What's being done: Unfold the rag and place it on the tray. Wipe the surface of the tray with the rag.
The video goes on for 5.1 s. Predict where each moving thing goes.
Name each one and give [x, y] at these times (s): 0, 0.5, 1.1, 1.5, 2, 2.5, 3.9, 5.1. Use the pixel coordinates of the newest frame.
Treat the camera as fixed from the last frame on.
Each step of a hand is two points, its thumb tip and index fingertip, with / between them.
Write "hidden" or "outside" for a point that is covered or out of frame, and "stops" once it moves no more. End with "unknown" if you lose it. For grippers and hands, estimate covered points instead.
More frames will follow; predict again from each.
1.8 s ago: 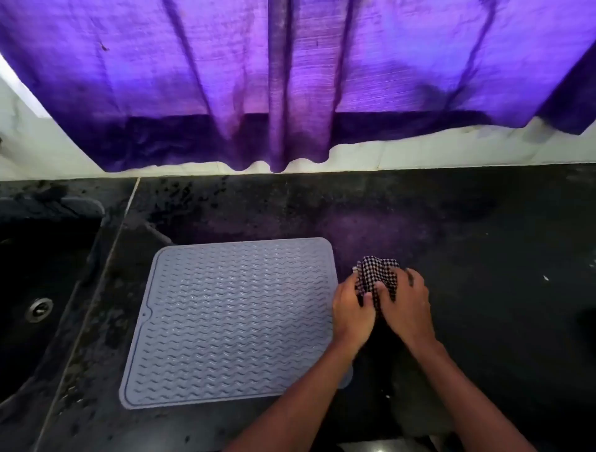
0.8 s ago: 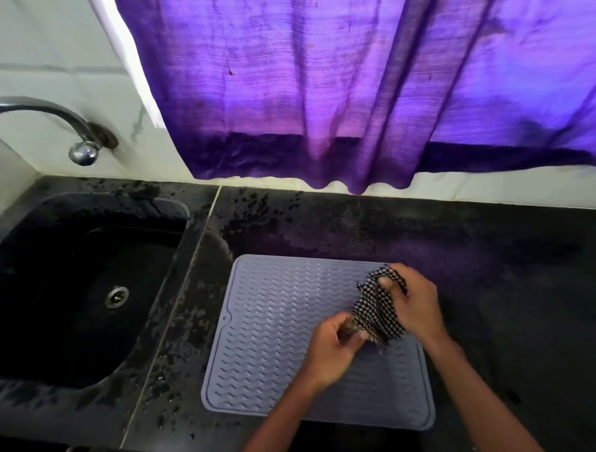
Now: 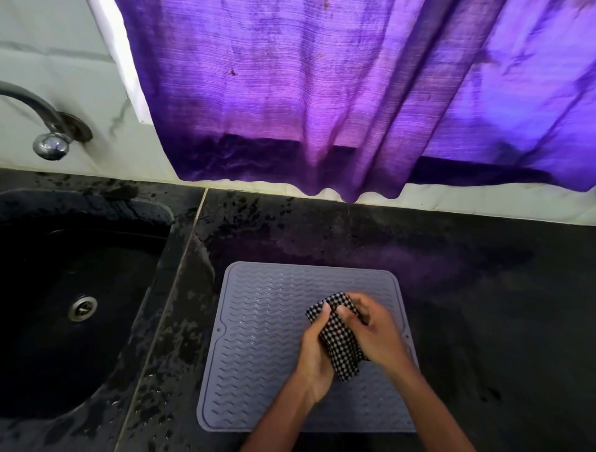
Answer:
black and white checkered rag: [339, 334] [349, 328] [373, 284] [360, 280] [293, 275] [327, 260] [310, 273] [244, 269]
left hand: [331, 307]/[352, 309] [337, 302]/[362, 317] [279, 339]/[266, 307] [279, 340]/[267, 307] [279, 340]/[268, 308] [273, 335]/[261, 303] [283, 341]/[277, 306] [284, 343]/[278, 318]
right hand: [338, 309]/[336, 298] [339, 338]/[345, 310] [366, 300]/[367, 277] [361, 292]/[356, 273] [291, 289]/[287, 269] [327, 271]/[326, 251] [312, 284]/[305, 263] [245, 271]/[236, 257]

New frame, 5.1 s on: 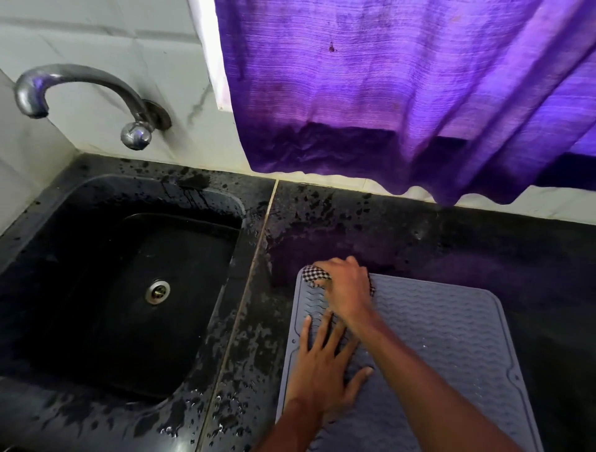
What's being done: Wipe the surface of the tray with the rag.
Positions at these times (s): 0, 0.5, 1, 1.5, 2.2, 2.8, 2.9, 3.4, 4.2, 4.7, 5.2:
black and white checkered rag: [321, 276] [306, 290] [370, 268] [345, 293] [402, 276] [399, 304] [419, 307] [444, 297] [495, 326] [389, 312] [480, 330]
left hand: [366, 367]/[356, 334] [364, 365]/[352, 344] [334, 322]/[325, 297] [321, 302]/[311, 277] [325, 301]/[315, 276] [327, 299]/[319, 272] [330, 300]/[320, 271] [347, 305]/[331, 273] stops
right hand: [322, 279]/[313, 262] [304, 291]/[293, 282] [364, 274]/[365, 256] [357, 308]/[342, 283] [417, 295]/[401, 269] [412, 317]/[399, 298] [433, 321]/[418, 302] [456, 314]/[437, 289] [514, 349]/[490, 315] [404, 325]/[390, 299] [504, 359]/[480, 322]

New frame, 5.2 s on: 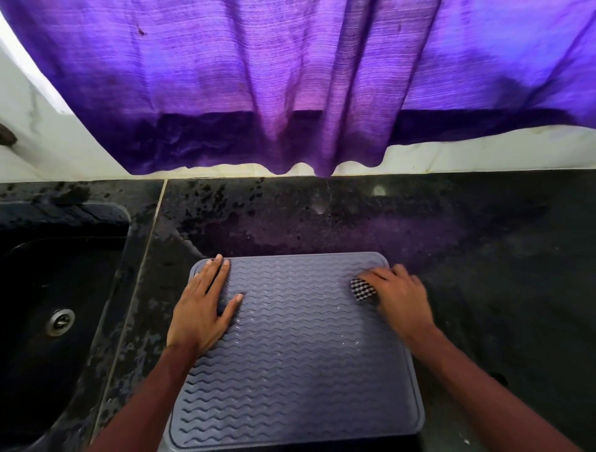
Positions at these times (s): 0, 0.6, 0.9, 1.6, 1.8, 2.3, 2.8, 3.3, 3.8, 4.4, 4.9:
black and white checkered rag: [365, 288] [290, 300] [340, 299] [304, 303] [336, 298] [403, 269] [379, 270] [393, 332] [385, 309] [403, 391] [411, 349]
left hand: [238, 294]/[224, 261] [238, 294]/[224, 260] [239, 294]/[224, 261] [239, 294]/[225, 261] [239, 294]/[224, 261] [258, 290]/[251, 259] [357, 278]/[361, 255] [361, 278]/[363, 252] [366, 282]/[368, 256] [366, 283]/[368, 257] [371, 289]/[367, 256]
right hand: [386, 309]/[364, 281] [306, 303]/[289, 289] [356, 310]/[338, 289] [319, 313]/[305, 293] [350, 307]/[337, 289] [417, 284]/[398, 259] [391, 276]/[381, 261] [401, 347]/[389, 321] [397, 318]/[382, 293] [427, 439]/[403, 383] [429, 364]/[404, 332]

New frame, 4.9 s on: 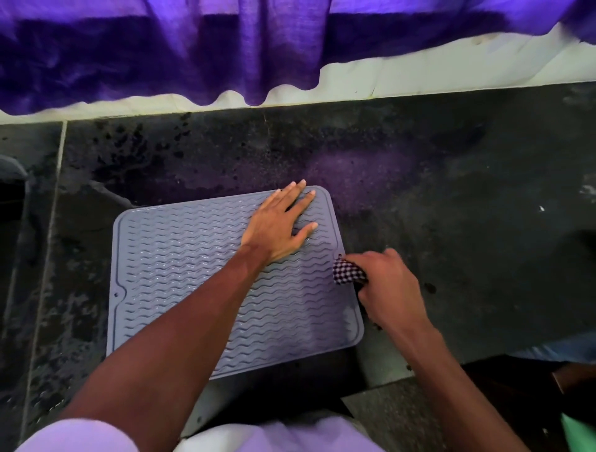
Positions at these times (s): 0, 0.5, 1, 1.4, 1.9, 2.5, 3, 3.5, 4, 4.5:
black and white checkered rag: [349, 272] [353, 347] [324, 324] [200, 303] [215, 293] [331, 274] [215, 302] [330, 277] [229, 305] [312, 282]
left hand: [313, 222]/[309, 190] [314, 222]/[310, 190] [195, 266]/[194, 245] [164, 309]/[159, 278] [153, 320]/[158, 279] [155, 320]/[159, 282] [158, 311]/[158, 279] [158, 310]/[158, 279] [166, 309]/[158, 279] [166, 309]/[158, 279]
right hand: [365, 283]/[342, 258] [377, 377]/[346, 333] [306, 292]/[312, 280] [191, 299]/[188, 273] [225, 321]/[213, 291] [341, 289]/[339, 255] [224, 306]/[215, 293] [348, 292]/[331, 270] [245, 311]/[224, 298] [330, 302]/[306, 280]

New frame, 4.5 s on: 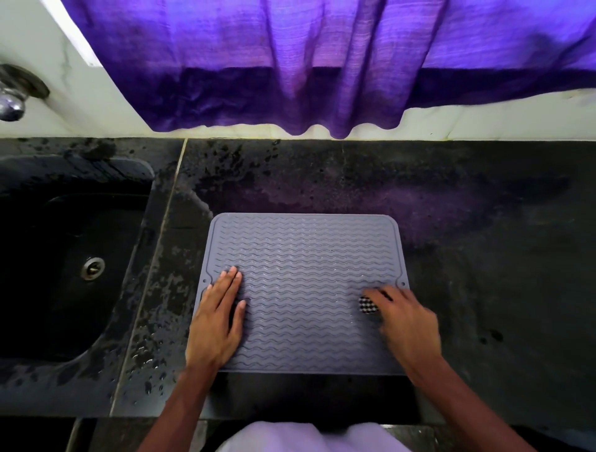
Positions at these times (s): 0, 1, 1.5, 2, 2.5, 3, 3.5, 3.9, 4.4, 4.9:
black and white checkered rag: [372, 303] [260, 303] [319, 292] [283, 265] [235, 256] [285, 241] [215, 241] [309, 238] [282, 242] [219, 228]
left hand: [242, 301]/[237, 274] [212, 302]/[221, 268] [229, 294]/[230, 271] [232, 295]/[232, 268] [228, 296]/[227, 269] [238, 292]/[230, 266] [254, 296]/[231, 268] [258, 298]/[228, 262] stops
right hand: [388, 325]/[366, 300] [274, 305]/[259, 297] [312, 271]/[316, 253] [287, 257]/[293, 239] [224, 240]/[224, 229] [295, 249]/[275, 235] [218, 249]/[204, 234] [322, 249]/[299, 227] [287, 254]/[274, 233] [220, 237]/[211, 221]

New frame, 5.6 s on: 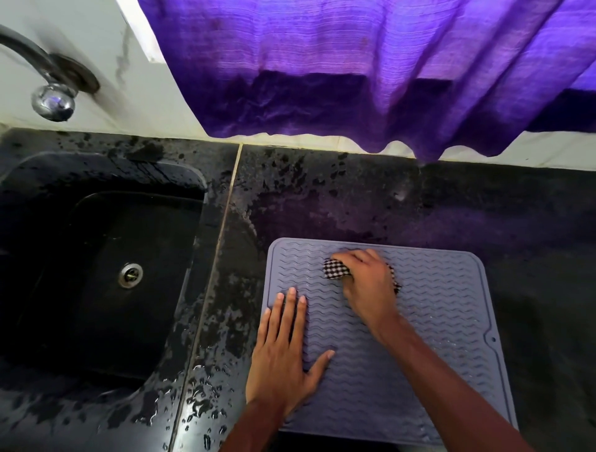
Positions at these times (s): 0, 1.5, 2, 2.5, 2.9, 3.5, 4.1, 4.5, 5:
black and white checkered rag: [343, 268] [284, 249] [358, 255] [275, 249] [331, 257] [312, 287] [461, 294] [353, 287] [446, 299]
left hand: [330, 346]/[299, 298] [329, 347]/[304, 300] [329, 348]/[305, 299] [330, 347]/[306, 300] [296, 312]/[291, 281] [307, 264]/[319, 230] [297, 265]/[319, 230] [326, 261]/[322, 231] [327, 264]/[321, 232]
right hand: [346, 283]/[333, 257] [284, 256]/[274, 238] [362, 269]/[350, 245] [274, 258]/[264, 240] [318, 251]/[319, 237] [321, 288]/[308, 276] [476, 313]/[458, 288] [367, 296]/[350, 278] [470, 316]/[450, 290]

